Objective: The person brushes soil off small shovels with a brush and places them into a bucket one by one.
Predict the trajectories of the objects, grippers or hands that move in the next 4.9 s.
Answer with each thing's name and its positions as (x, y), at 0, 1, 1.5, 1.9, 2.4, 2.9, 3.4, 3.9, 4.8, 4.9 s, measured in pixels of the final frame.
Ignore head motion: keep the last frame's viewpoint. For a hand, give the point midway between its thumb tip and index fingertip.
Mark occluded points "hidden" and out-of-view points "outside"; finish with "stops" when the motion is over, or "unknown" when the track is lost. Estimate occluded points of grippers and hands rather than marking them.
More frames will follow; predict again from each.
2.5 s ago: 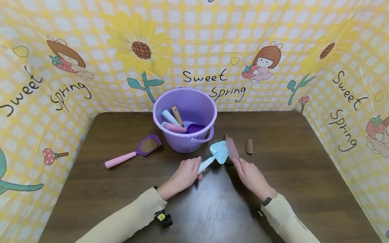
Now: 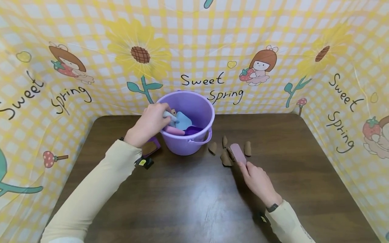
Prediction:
purple shovel with pink handle: (152, 146) (152, 146) (152, 146) (152, 146) (136, 155) (135, 157) (144, 169) (167, 172) (200, 166) (202, 163)
pink brush: (241, 159) (241, 161) (240, 160) (239, 160) (239, 161) (239, 161) (237, 161) (235, 160) (223, 161) (221, 161)
flat piece of brown clay soil: (148, 147) (148, 147) (148, 147) (148, 147) (148, 147) (147, 150) (157, 165) (180, 168) (208, 162) (209, 160)
left hand: (164, 115) (168, 113) (142, 115) (131, 143) (126, 159) (126, 159) (134, 170) (153, 174) (186, 169) (189, 167)
right hand: (235, 168) (236, 169) (234, 169) (234, 169) (234, 169) (234, 170) (232, 169) (229, 170) (221, 169) (219, 170)

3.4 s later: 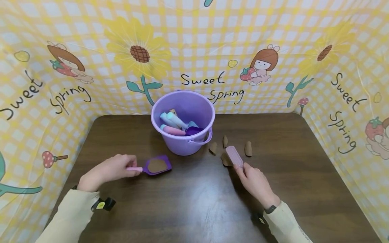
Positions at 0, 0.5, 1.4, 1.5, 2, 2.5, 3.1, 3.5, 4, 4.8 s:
purple shovel with pink handle: (143, 169) (167, 173) (200, 166) (202, 164) (206, 160) stops
pink brush: (238, 161) (235, 161) (224, 162) (221, 162) (220, 163) (222, 162) (220, 162) (225, 160) (221, 160) (221, 161)
flat piece of brown clay soil: (157, 165) (180, 169) (208, 162) (209, 160) (218, 151) (211, 156) (219, 152) (211, 156) stops
left hand: (133, 171) (153, 175) (186, 170) (189, 168) (194, 165) stops
right hand: (232, 170) (230, 170) (221, 169) (219, 171) (217, 172) (219, 170) (218, 171) (220, 168) (218, 169) (217, 170)

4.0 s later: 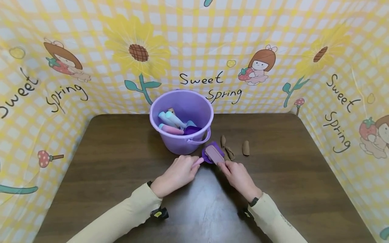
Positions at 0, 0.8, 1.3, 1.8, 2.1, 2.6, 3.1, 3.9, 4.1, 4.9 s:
pink brush: (219, 159) (219, 161) (224, 157) (220, 158) (222, 157) (225, 152) (228, 155) (227, 152) (230, 151) (223, 158)
flat piece of brown clay soil: (208, 156) (210, 155) (212, 154) (211, 153) (211, 152) (214, 151) (218, 154) (219, 151) (221, 150) (229, 151)
right hand: (216, 168) (215, 169) (220, 165) (217, 167) (217, 165) (220, 161) (223, 163) (223, 161) (226, 159) (221, 165)

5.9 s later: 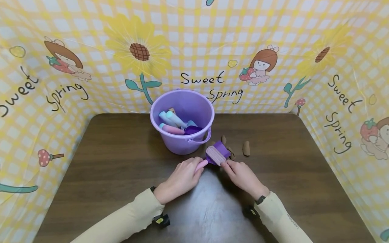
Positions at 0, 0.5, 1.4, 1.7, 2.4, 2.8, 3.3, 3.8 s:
pink brush: (220, 160) (233, 151) (237, 150) (232, 153) (227, 155) (226, 157) (232, 154) (233, 157)
right hand: (218, 167) (230, 159) (234, 160) (229, 163) (223, 165) (221, 166) (226, 164) (226, 167)

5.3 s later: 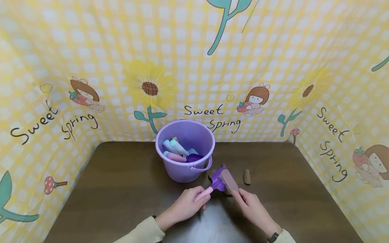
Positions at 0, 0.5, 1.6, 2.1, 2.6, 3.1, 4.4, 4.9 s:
purple shovel with pink handle: (212, 188) (213, 189) (212, 188) (212, 191) (211, 182) (185, 143) stops
pink brush: (232, 185) (231, 184) (235, 182) (244, 179) (244, 183) (247, 184) (247, 190) (247, 191)
left hand: (202, 196) (203, 197) (203, 197) (199, 197) (194, 186) (173, 148) (171, 138) (169, 135)
right hand: (228, 194) (228, 193) (228, 194) (237, 188) (237, 191) (241, 194) (242, 198) (241, 198)

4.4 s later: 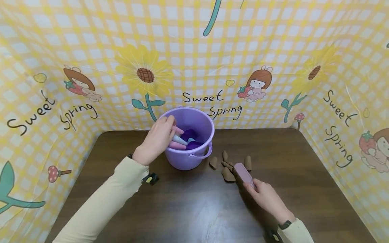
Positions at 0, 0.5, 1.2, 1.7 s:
pink brush: (247, 178) (247, 179) (251, 188) (253, 191)
left hand: (169, 128) (167, 125) (164, 155) (167, 172)
right hand: (242, 186) (241, 186) (244, 196) (246, 199)

